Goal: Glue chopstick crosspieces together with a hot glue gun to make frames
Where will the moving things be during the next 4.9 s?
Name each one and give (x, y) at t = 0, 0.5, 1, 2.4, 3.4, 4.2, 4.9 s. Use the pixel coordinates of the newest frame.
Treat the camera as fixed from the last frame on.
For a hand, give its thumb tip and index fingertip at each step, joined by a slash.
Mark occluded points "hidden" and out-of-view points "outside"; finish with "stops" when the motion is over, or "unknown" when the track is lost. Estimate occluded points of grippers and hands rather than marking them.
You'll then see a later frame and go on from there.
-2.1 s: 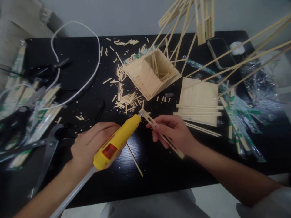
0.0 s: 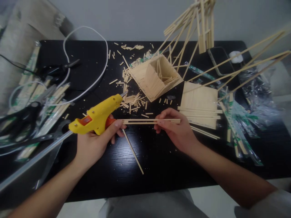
yellow hot glue gun: (97, 116) (104, 119) (108, 125) (121, 133) (116, 129) (112, 130) (116, 134)
narrow two-chopstick frame: (151, 122) (148, 145) (158, 135) (158, 131) (158, 131) (159, 131) (161, 132)
left hand: (122, 120)/(116, 122) (126, 127)/(118, 127) (115, 130)/(121, 126) (127, 135)/(124, 137) (123, 132)/(122, 135) (117, 131)/(121, 130) (123, 134)/(124, 129)
right hand: (156, 121)/(162, 120) (147, 139)/(143, 137) (148, 128)/(149, 129) (149, 128)/(149, 128) (148, 128)/(149, 128) (149, 128)/(150, 127) (151, 125)/(150, 128)

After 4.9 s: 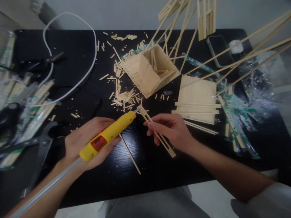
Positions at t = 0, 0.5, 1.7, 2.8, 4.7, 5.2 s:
yellow hot glue gun: (108, 135) (113, 139) (112, 142) (111, 141) (110, 139) (107, 136)
left hand: (115, 135)/(117, 130) (121, 140)/(122, 132) (120, 141)/(121, 134) (119, 138)/(120, 138) (119, 137)/(118, 129) (115, 135)/(116, 126)

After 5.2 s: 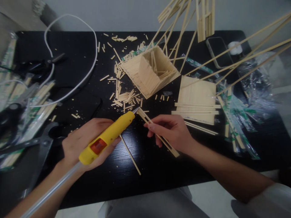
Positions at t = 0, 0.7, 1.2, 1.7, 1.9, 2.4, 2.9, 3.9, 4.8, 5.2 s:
yellow hot glue gun: (107, 137) (114, 143) (114, 143) (115, 140) (118, 144) (112, 139) (113, 138) (109, 138) (119, 143) (122, 146)
left hand: (115, 135)/(116, 127) (121, 140)/(121, 133) (121, 141)/(122, 133) (121, 138)/(120, 129) (120, 140)/(120, 132) (115, 137)/(116, 128) (117, 134)/(117, 128) (113, 134)/(111, 128) (119, 138)/(121, 134) (119, 139)/(122, 134)

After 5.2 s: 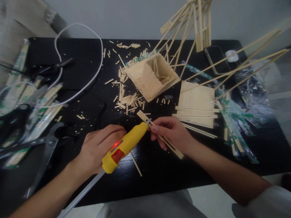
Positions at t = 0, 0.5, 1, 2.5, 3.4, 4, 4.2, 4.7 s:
yellow hot glue gun: (125, 147) (118, 139) (124, 145) (121, 144) (117, 139) (121, 141) (122, 143) (118, 140)
left hand: (123, 140)/(126, 135) (122, 137)/(121, 132) (122, 139)/(124, 134) (124, 140)/(124, 135) (120, 136)/(120, 131) (122, 139)/(122, 134) (123, 140)/(123, 134) (121, 137)/(121, 130)
right hand: (149, 128)/(148, 131) (149, 128)/(147, 131) (150, 126)/(147, 131) (149, 128)/(147, 131) (149, 128)/(147, 131) (145, 133)/(145, 132) (145, 132)/(145, 132) (148, 127)/(146, 130)

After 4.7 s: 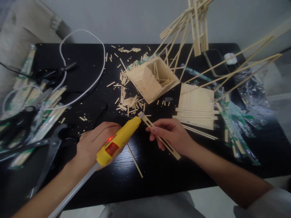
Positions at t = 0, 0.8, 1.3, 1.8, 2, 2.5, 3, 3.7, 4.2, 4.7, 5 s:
yellow hot glue gun: (119, 140) (119, 139) (125, 145) (105, 121) (104, 121) (103, 119) (105, 120) (105, 121) (108, 123) (111, 129) (112, 132)
narrow two-chopstick frame: (159, 136) (160, 136) (160, 136) (156, 138) (155, 139) (154, 140) (153, 136) (155, 137) (153, 139) stops
left hand: (122, 138)/(122, 131) (122, 138)/(122, 133) (122, 141)/(126, 135) (115, 126)/(116, 121) (117, 124)/(116, 122) (123, 126)/(115, 122) (123, 126)/(116, 122) (122, 126)/(116, 123) (122, 127)/(119, 124) unknown
right hand: (148, 128)/(146, 131) (149, 127)/(147, 132) (149, 127)/(147, 132) (148, 129)/(144, 132) (146, 132)/(146, 131) (145, 138)/(151, 129) (144, 138)/(152, 131) (148, 128)/(149, 130) (146, 131)/(150, 132) stops

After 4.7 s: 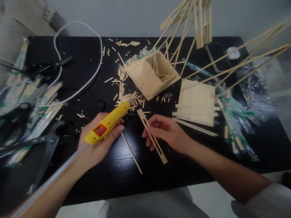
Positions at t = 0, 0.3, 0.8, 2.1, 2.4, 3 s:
narrow two-chopstick frame: (152, 136) (152, 136) (153, 136) (153, 134) (151, 132) (153, 127)
right hand: (145, 128)/(149, 129) (145, 128)/(149, 128) (145, 128)/(149, 128) (146, 127)/(150, 127) (147, 125)/(149, 120) (148, 122)/(148, 121)

